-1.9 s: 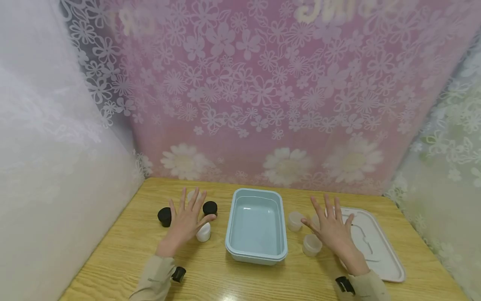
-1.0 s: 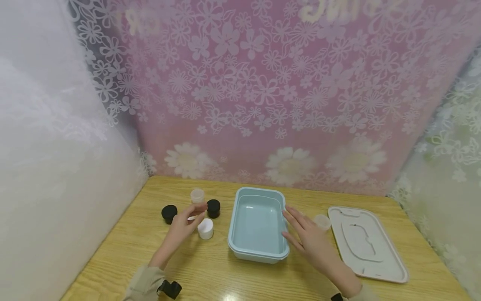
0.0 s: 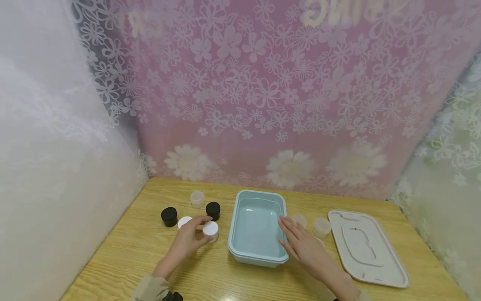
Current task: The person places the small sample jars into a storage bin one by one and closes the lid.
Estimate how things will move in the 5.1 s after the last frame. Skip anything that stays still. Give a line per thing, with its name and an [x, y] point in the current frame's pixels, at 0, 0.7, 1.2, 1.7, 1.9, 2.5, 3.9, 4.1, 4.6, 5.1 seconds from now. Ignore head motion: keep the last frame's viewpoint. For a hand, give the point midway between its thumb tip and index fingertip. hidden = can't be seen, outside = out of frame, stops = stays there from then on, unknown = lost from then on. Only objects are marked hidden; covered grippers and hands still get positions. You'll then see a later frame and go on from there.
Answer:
small white jar: [210, 232] [213, 231] [214, 225] [223, 215] [232, 213] [251, 217] [272, 250] stops
left hand: [217, 228] [219, 229] [222, 221] [231, 213] [240, 211] [260, 215] [283, 238] [279, 226] [265, 210] [230, 198]

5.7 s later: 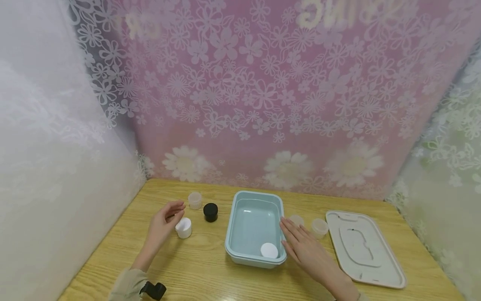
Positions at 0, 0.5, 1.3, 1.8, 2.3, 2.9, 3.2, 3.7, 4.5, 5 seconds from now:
small white jar: [183, 227] [183, 227] [191, 221] [207, 211] [230, 205] [258, 216] [265, 220] [266, 227] [269, 233] [269, 234]
left hand: [190, 207] [190, 220] [198, 217] [214, 208] [238, 204] [265, 215] [272, 220] [273, 227] [276, 227] [271, 207]

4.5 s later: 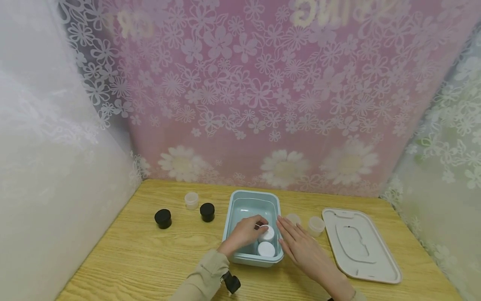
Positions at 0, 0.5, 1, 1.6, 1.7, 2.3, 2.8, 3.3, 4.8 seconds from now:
small black jar: [163, 218] [163, 218] [163, 218] [163, 218] [163, 218] [163, 218] [163, 218] [163, 219] [218, 203]
left hand: [273, 226] [268, 205] [249, 195] [207, 188] [200, 188] [170, 195] [167, 205] [172, 215] [226, 200]

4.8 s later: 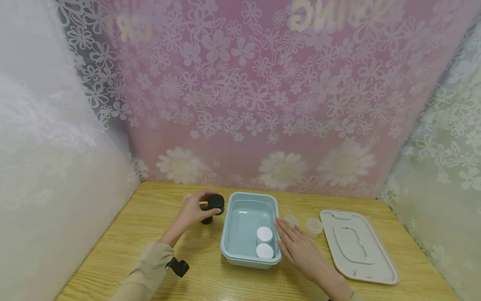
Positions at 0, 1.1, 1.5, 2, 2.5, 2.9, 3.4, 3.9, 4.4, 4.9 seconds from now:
small black jar: [216, 204] [250, 216] [254, 216] [254, 222] [254, 222] [259, 221] [264, 221] stops
left hand: [224, 201] [258, 214] [261, 215] [260, 219] [256, 214] [261, 215] [264, 216] [252, 202] [224, 191] [198, 190]

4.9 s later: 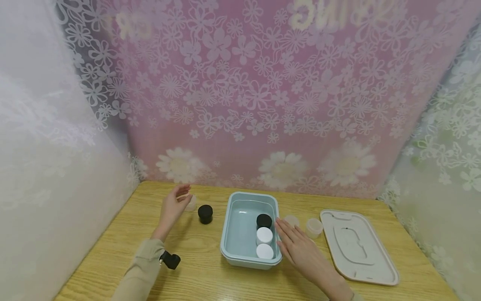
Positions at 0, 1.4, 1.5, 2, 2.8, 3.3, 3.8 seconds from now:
small translucent jar: [190, 203] [193, 193] [196, 191] [218, 191] [250, 197] [250, 205] [250, 216]
left hand: [197, 190] [200, 190] [203, 189] [226, 189] [257, 197] [257, 207] [254, 217]

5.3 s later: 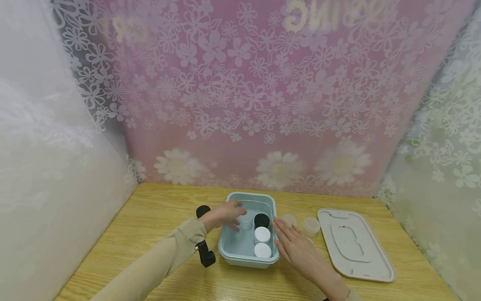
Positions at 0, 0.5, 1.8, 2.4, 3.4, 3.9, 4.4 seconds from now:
small translucent jar: [245, 221] [249, 215] [262, 209] stops
small black jar: [203, 212] [203, 212] [203, 212] [203, 212] [203, 214] [203, 212] [209, 203]
left hand: [250, 207] [250, 208] [257, 204] [252, 191] [213, 205] [213, 209] [218, 200]

